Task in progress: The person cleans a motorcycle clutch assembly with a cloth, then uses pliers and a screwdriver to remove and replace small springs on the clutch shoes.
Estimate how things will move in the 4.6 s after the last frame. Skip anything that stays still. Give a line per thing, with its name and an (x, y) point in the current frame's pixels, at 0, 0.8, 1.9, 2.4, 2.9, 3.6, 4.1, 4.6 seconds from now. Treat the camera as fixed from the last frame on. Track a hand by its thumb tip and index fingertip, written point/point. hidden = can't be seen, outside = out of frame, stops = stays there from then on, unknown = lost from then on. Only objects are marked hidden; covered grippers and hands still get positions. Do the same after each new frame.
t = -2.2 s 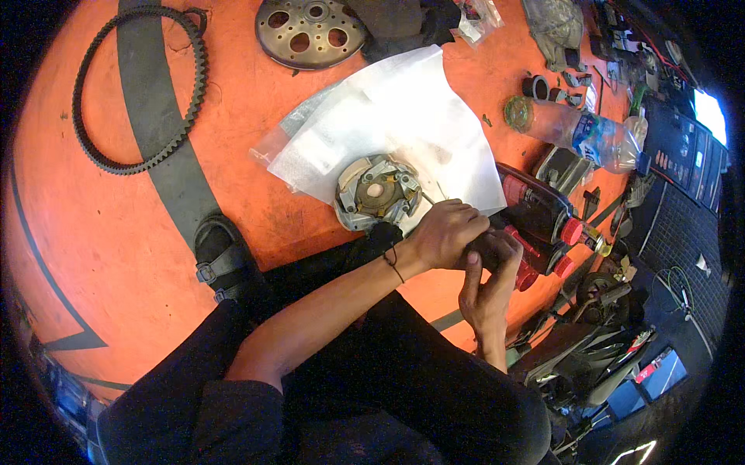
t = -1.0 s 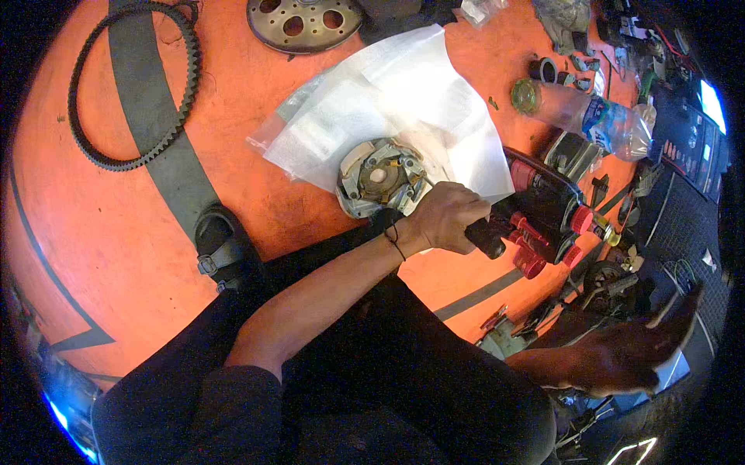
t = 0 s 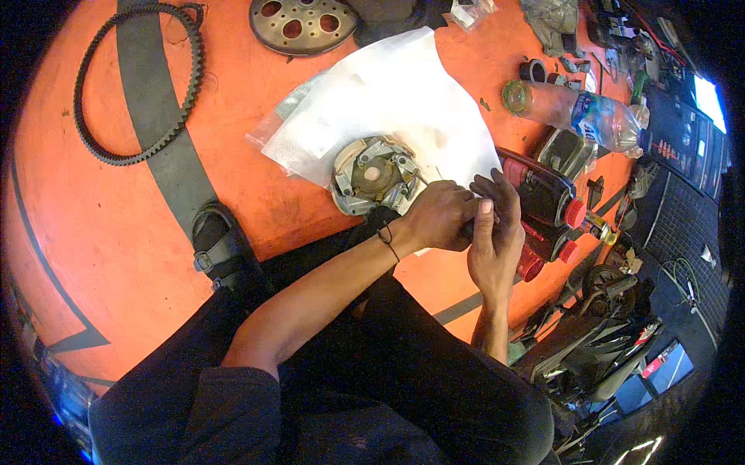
green and black screwdriver: (462, 222) (465, 207) (340, 85) (341, 96) (316, 107) stops
left hand: (471, 231)/(477, 216) (471, 223)/(473, 203) (365, 103)/(349, 83) (347, 114)/(339, 96) (328, 149)/(322, 132) (368, 115)/(352, 104) (348, 139)/(332, 134) (330, 162)/(323, 161)
right hand: (483, 199)/(496, 174) (567, 200)/(568, 157) (436, 217)/(443, 206) (410, 208)/(411, 195) (399, 191)/(403, 183) (373, 179)/(384, 176) (406, 134)/(412, 130) (417, 186)/(416, 180)

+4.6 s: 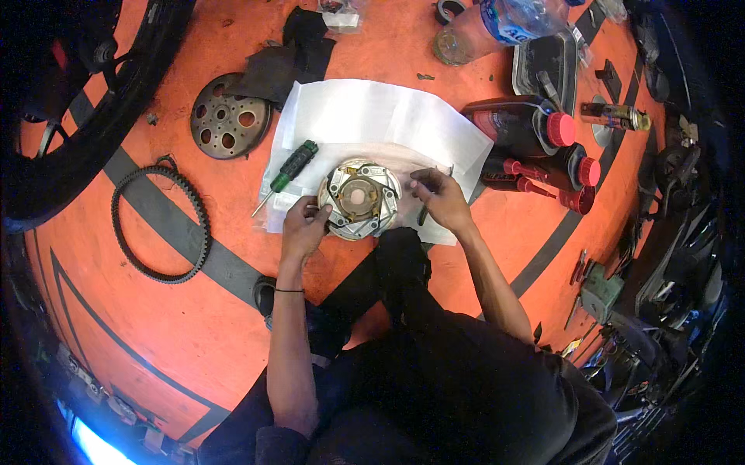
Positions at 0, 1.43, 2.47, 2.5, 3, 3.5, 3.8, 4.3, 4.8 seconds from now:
thin metal spring hook: hidden (431, 170) (408, 190) (409, 190) (399, 192) (394, 189) (392, 185) (394, 188) (395, 192)
left hand: (328, 205)/(326, 205) (372, 185)/(370, 179) (377, 184)/(366, 181) (378, 184)/(367, 180) (384, 187)/(373, 176) (384, 188)/(374, 174) (382, 191)/(371, 166) stops
right hand: (412, 183)/(412, 177) (434, 178)/(434, 171) (411, 194)/(410, 186) (411, 194)/(410, 187) (403, 194)/(403, 191) (399, 192)/(400, 190) (395, 194)/(397, 191) (394, 194)/(399, 195) (396, 201)/(399, 201)

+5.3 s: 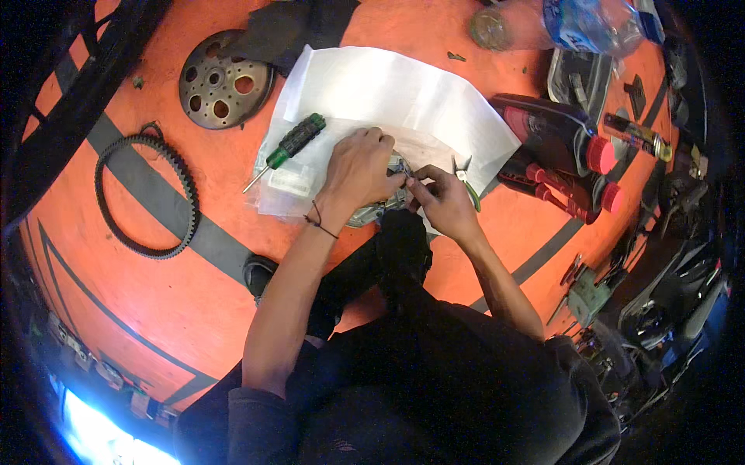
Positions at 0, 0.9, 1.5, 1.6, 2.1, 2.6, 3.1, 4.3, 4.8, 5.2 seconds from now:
thin metal spring hook: (411, 178) (414, 181) (410, 174) (409, 174) (420, 168) (403, 109) (422, 189) (410, 177) (409, 182) (410, 187)
left hand: (397, 174)/(388, 147) (401, 171)/(393, 161) (405, 173)/(393, 161) (406, 172)/(393, 160) (399, 165)/(394, 157) (399, 164)/(391, 156) (400, 172)/(393, 151) (396, 173)/(390, 146) (399, 177)/(399, 156) (399, 181)/(398, 156)
right hand: (409, 184)/(411, 188) (422, 189)/(429, 192) (421, 185)/(432, 181) (419, 180)/(432, 179) (434, 174)/(442, 172) (420, 107)/(432, 105) (435, 197)/(433, 199) (410, 188)/(406, 191) (409, 197)/(405, 201) (407, 198)/(400, 202)

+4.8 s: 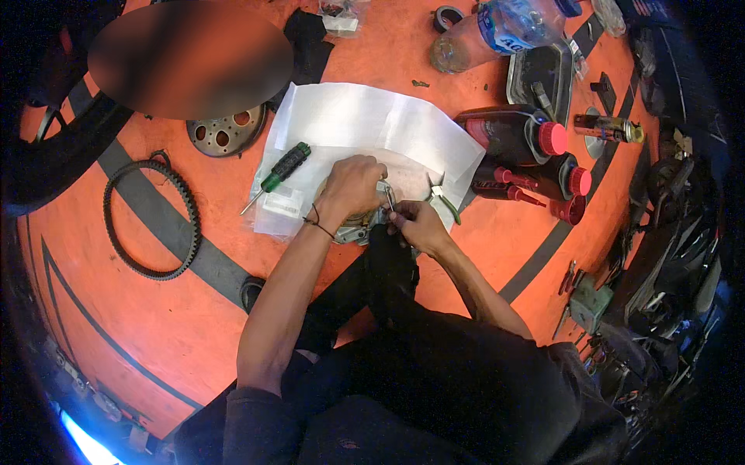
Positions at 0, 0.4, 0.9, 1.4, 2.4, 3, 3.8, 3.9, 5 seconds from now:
thin metal spring hook: (391, 202) (392, 206) (399, 215) (402, 207) (399, 189) (401, 193) (408, 217) (408, 216) (392, 208)
right hand: (392, 216)/(389, 220) (390, 216)/(384, 221) (399, 212)/(399, 222) (408, 208)/(414, 212) (408, 190)/(417, 191) (412, 192)/(416, 193) (417, 219)/(415, 223) (416, 220)/(413, 223) (395, 215)/(392, 224)

